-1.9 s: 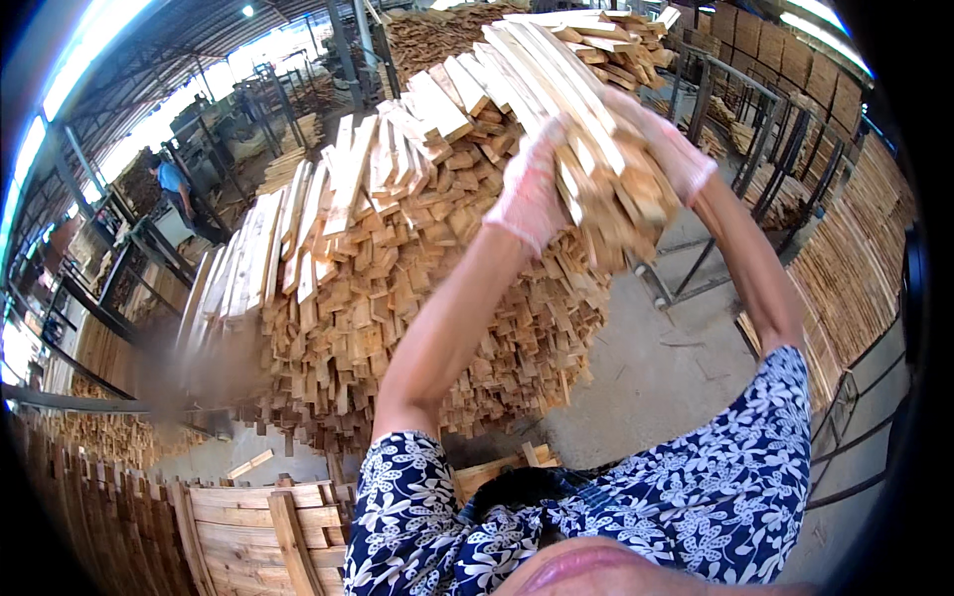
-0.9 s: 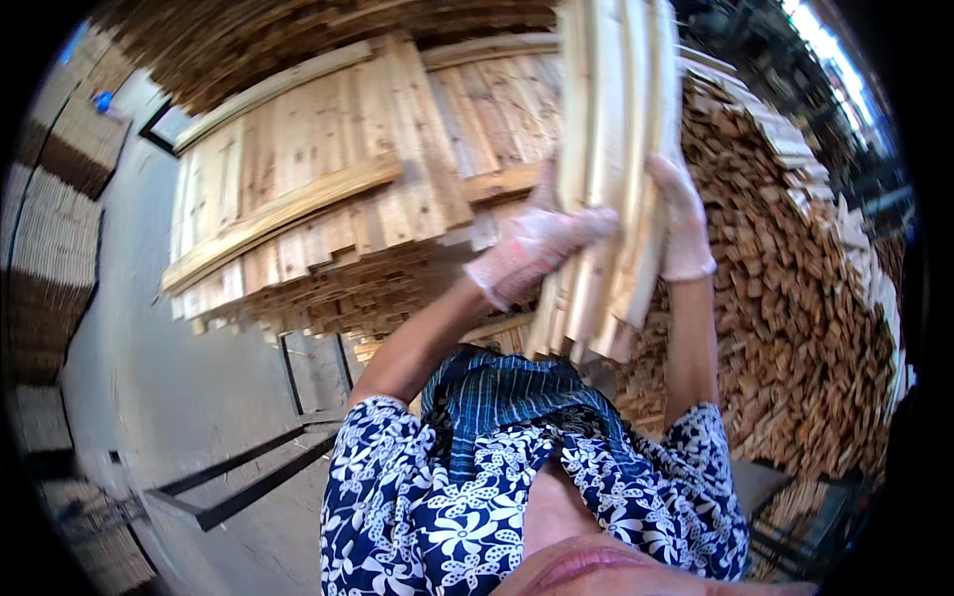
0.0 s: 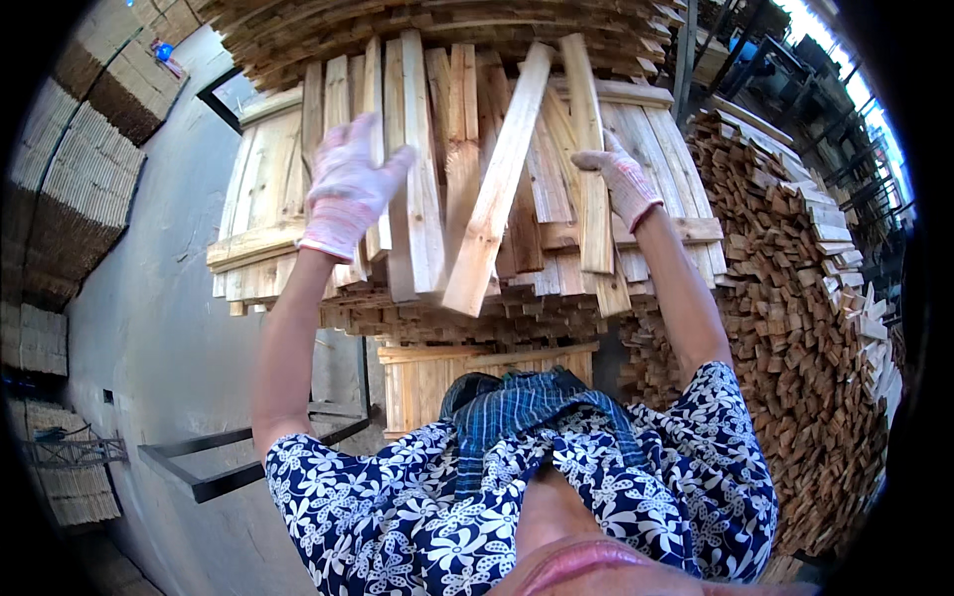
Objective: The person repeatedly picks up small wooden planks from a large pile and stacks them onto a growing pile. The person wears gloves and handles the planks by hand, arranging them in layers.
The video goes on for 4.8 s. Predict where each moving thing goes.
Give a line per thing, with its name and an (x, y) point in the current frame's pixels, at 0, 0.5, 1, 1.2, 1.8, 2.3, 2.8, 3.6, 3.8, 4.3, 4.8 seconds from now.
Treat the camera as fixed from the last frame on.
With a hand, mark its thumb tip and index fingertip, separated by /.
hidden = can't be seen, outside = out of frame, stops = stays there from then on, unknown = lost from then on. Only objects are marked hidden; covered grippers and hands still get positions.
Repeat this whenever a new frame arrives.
pale wooden plank: (499, 179) (484, 188) (413, 171) (422, 162) (528, 180) (504, 151) (532, 145) stops
pale wooden plank: hidden hidden hidden hidden (435, 160) (435, 160) (435, 160) (446, 139) (569, 143) (564, 175) (539, 153)
pale wooden plank: hidden hidden hidden hidden hidden hidden hidden (364, 138) (361, 147) (359, 156) (395, 163)
left hand: (412, 160)/(370, 123) (502, 198)/(510, 153) (433, 177)/(431, 133) (449, 169)/(445, 126) (550, 187)/(536, 157) (536, 282)/(547, 245) (426, 187)/(394, 162) (385, 191)/(332, 157) (390, 209)/(331, 162) (369, 165)/(332, 131) (388, 134)/(357, 115)
right hand: (571, 162)/(580, 143) (570, 177)/(567, 169) (485, 178)/(495, 158) (494, 157)/(512, 142) (533, 136)/(520, 157) (495, 143)/(502, 131) (441, 117)/(445, 103) (434, 102)/(426, 108) (564, 108)/(539, 118) (557, 141)/(556, 139) (423, 114)/(437, 97)

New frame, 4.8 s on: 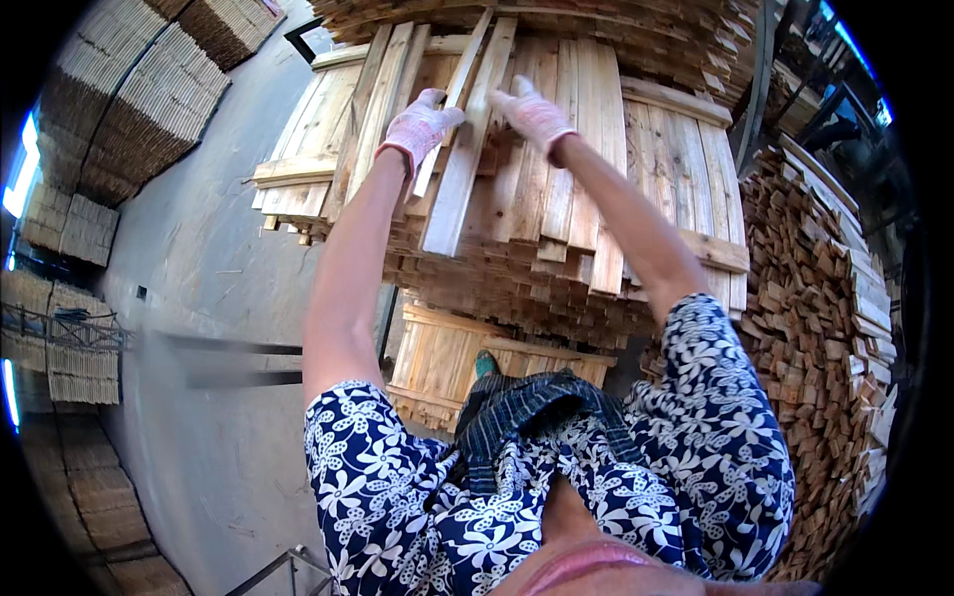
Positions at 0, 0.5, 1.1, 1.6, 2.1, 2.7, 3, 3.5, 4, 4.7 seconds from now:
pale wooden plank: (470, 137) (561, 167) (636, 176) (604, 135) (604, 135) (604, 135) (604, 135) (604, 135) (604, 135) hidden
narrow wooden plank: hidden (387, 102) (357, 116) (353, 114) (377, 106) (585, 162) (612, 183) (553, 153) (549, 147) hidden
tan wooden plank: hidden (404, 119) (404, 119) (406, 114) (400, 111) (668, 182) (658, 179) (618, 160) (575, 139) hidden
left hand: (469, 111)/(446, 89) (408, 144)/(367, 115) (344, 132)/(331, 122) (348, 110)/(332, 98) (379, 82)/(373, 84) (600, 146)/(593, 120) (624, 173)/(621, 146) (577, 157)/(568, 130) (571, 252)/(578, 210) (515, 247)/(518, 223)
right hand: (505, 97)/(522, 83) (552, 121)/(554, 96) (650, 158)/(652, 137) (395, 92)/(434, 54) (393, 77)/(423, 66) (667, 167)/(680, 130) (647, 157)/(653, 143) (602, 140)/(620, 131) (562, 123)/(585, 117) (543, 211)/(558, 192)

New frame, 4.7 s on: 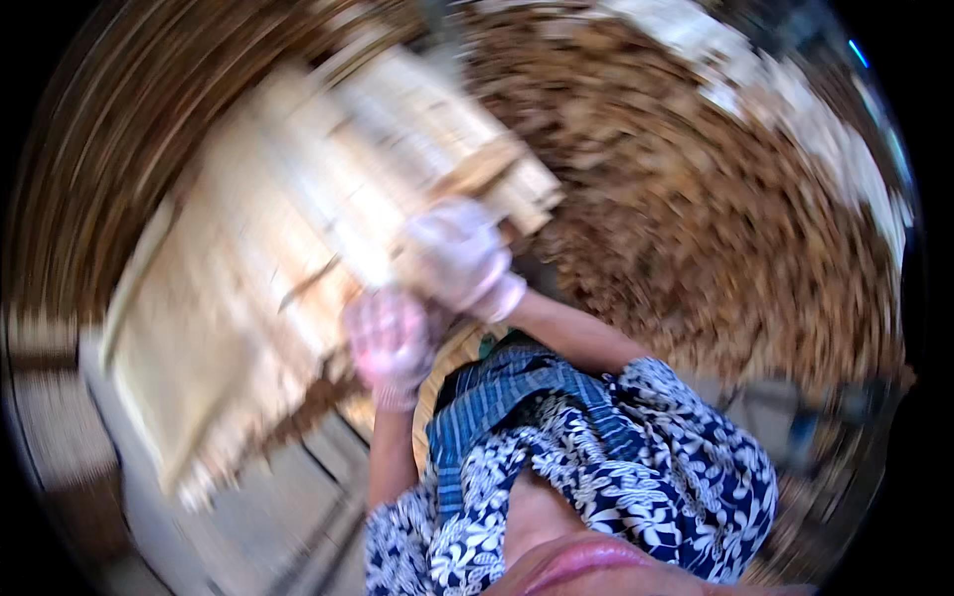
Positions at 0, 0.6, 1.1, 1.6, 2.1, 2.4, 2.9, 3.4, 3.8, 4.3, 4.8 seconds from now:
bundle of wooden planks: hidden (861, 148) (860, 125) (851, 122) (873, 152) (859, 152) (860, 193) (833, 232) (775, 247) (308, 345) (204, 352)
left hand: (427, 312)/(407, 294) (460, 273)/(436, 246) (841, 123)/(820, 97) (839, 113)/(815, 86) (845, 148)/(811, 105) (839, 125)/(828, 132) (829, 157)/(824, 153) (798, 201)/(797, 220) (774, 230)/(752, 189) (242, 359)/(286, 295) (187, 376)/(161, 364)
right hand: (418, 260)/(411, 229) (572, 189)/(578, 167) (846, 166)/(856, 125) (845, 140)/(858, 106) (867, 213)/(869, 179) (886, 220)/(884, 205) (884, 262)/(868, 236) (851, 269)/(853, 244) (806, 246)/(822, 223) (290, 278)/(313, 142) (182, 326)/(207, 237)

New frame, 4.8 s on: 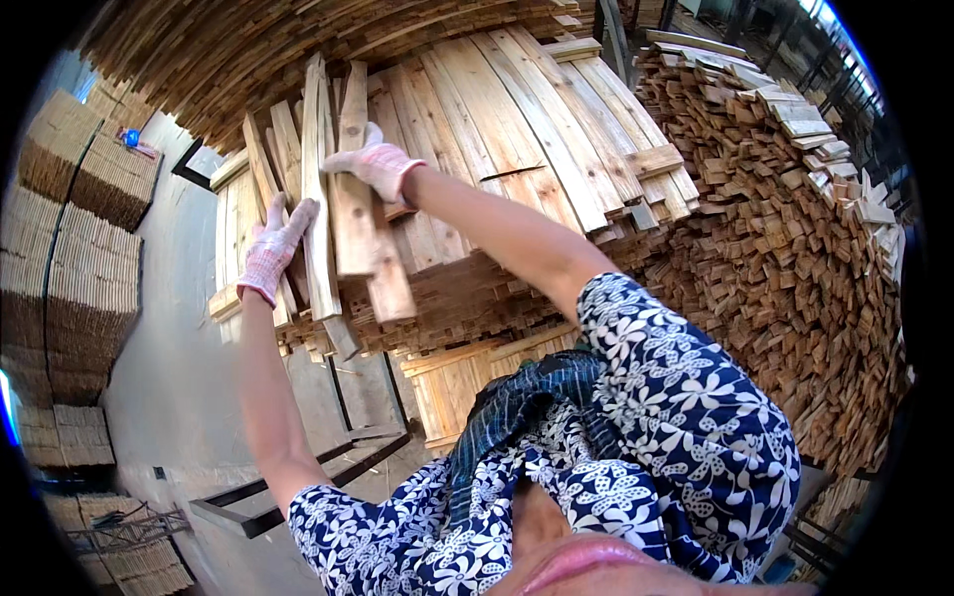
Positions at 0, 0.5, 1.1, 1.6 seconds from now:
knotty wooden plank: (353, 171) (517, 133) (577, 155) (618, 122)
narrow wooden plank: hidden (337, 168) (400, 155) (375, 154)
left hand: (296, 216)/(276, 204) (357, 186)/(321, 140) (408, 153)/(380, 122) (390, 134)/(344, 113)
right hand: (326, 167)/(369, 131) (498, 139)/(494, 95) (558, 159)/(537, 116) (605, 126)/(599, 100)

